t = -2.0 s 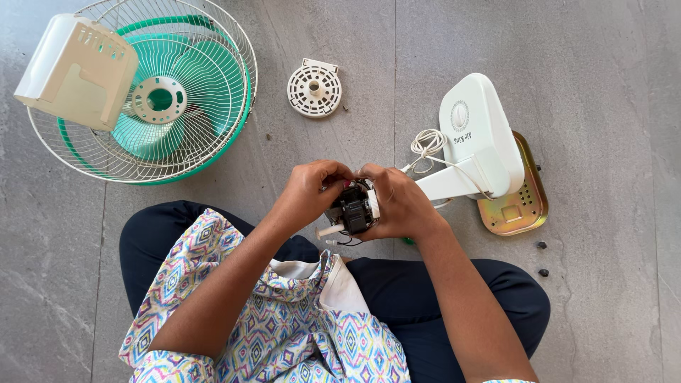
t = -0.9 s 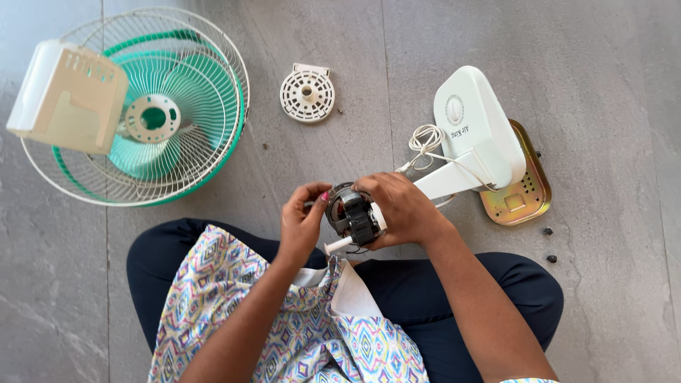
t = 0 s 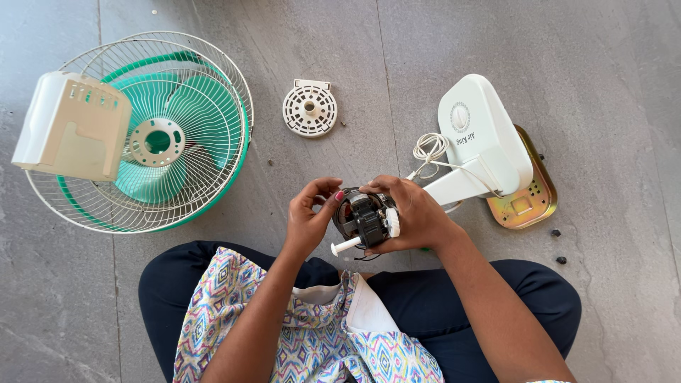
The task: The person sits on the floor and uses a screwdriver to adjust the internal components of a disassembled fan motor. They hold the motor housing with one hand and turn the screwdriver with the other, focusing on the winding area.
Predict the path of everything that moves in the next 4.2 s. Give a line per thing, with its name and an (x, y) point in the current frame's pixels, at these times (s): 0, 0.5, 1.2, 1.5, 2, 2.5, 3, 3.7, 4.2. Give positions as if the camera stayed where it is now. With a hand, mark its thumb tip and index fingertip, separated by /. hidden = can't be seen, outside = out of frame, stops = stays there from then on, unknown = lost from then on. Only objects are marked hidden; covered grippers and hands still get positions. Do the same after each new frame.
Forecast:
left hand: (340, 195)/(339, 184) (353, 203)/(357, 194) (355, 203)/(359, 195) (353, 204)/(360, 196) (345, 206)/(359, 197) (340, 217)/(361, 203) stops

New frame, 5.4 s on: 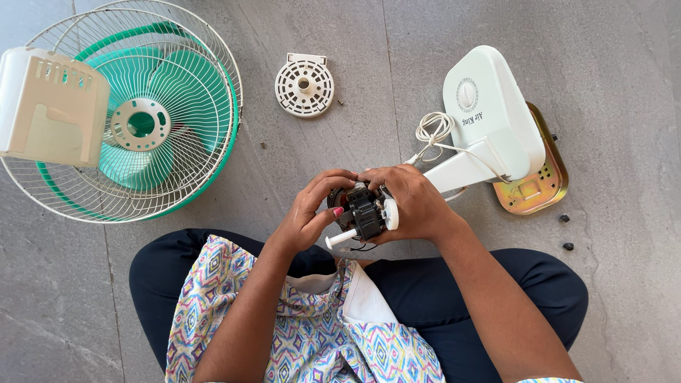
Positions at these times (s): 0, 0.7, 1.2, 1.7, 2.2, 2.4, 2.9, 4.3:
left hand: (338, 213)/(353, 187) (337, 204)/(348, 184) (342, 204)/(351, 188) (346, 208)/(353, 195) (349, 208)/(350, 196) (349, 208)/(349, 196) (347, 208)/(352, 199) (377, 238)/(353, 189)

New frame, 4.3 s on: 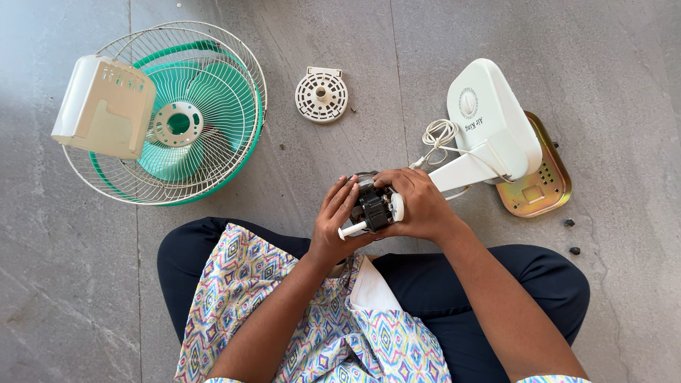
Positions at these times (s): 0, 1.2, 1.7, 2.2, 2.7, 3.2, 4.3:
right hand: (375, 237)/(379, 187) (378, 242)/(380, 188) (378, 246)/(378, 187) (373, 243)/(376, 169) (372, 235)/(379, 185) stops

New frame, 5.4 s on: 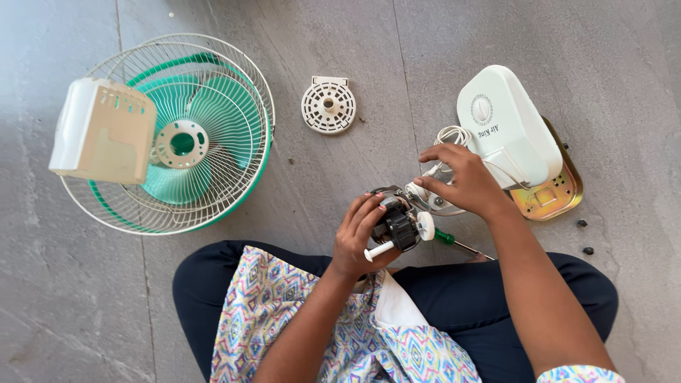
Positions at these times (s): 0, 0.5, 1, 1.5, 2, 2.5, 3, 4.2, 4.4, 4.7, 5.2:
small dark screw: (362, 120) (367, 135) (372, 147) (415, 191) (408, 204) (404, 204) (403, 207) (401, 206) (403, 204) hidden hidden
right hand: (416, 185)/(423, 161) (367, 143)/(362, 129) (383, 148)/(380, 149) (422, 197)/(417, 186) (406, 207)/(411, 198) (402, 207)/(407, 200) (400, 211)/(407, 201) (401, 211)/(406, 204) (403, 208)/(406, 202) (443, 206)/(443, 203) (418, 240)/(420, 234)

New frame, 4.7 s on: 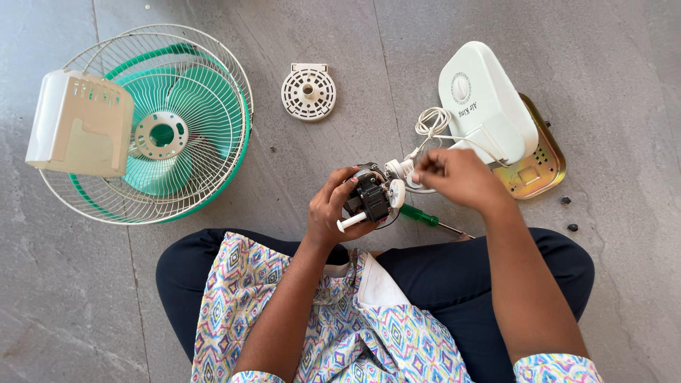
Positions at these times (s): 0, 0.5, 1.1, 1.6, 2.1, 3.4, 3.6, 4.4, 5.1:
green-handled screwdriver: (436, 222) (437, 223) (426, 223) (504, 154) (444, 170) (415, 185) (416, 185) (417, 179) (423, 180)
right hand: (419, 180)/(420, 178) (403, 220)/(405, 215) (410, 219)/(403, 202) (490, 170)/(498, 142) (446, 182)/(459, 153) (419, 199)/(424, 170) (421, 199)/(428, 170) (422, 194)/(428, 165) (428, 195)/(435, 166)

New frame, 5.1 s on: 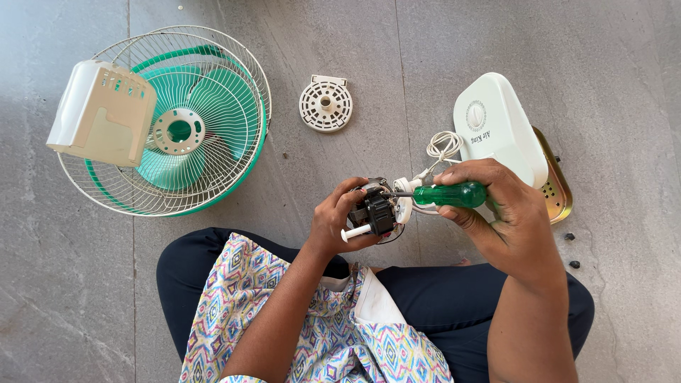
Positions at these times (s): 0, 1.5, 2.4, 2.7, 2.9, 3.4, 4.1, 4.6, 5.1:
green-handled screwdriver: (434, 195) (430, 194) (423, 201) (422, 198) (420, 203) (427, 201) (432, 188) (431, 191) (418, 201)
right hand: (437, 210)/(446, 182) (432, 208)/(439, 181) (431, 223)/(439, 204) (429, 217)/(434, 199) (433, 230)/(441, 214) (436, 228)/(449, 205) (451, 195)/(443, 168) (430, 213)/(453, 204) (443, 225)/(430, 216)

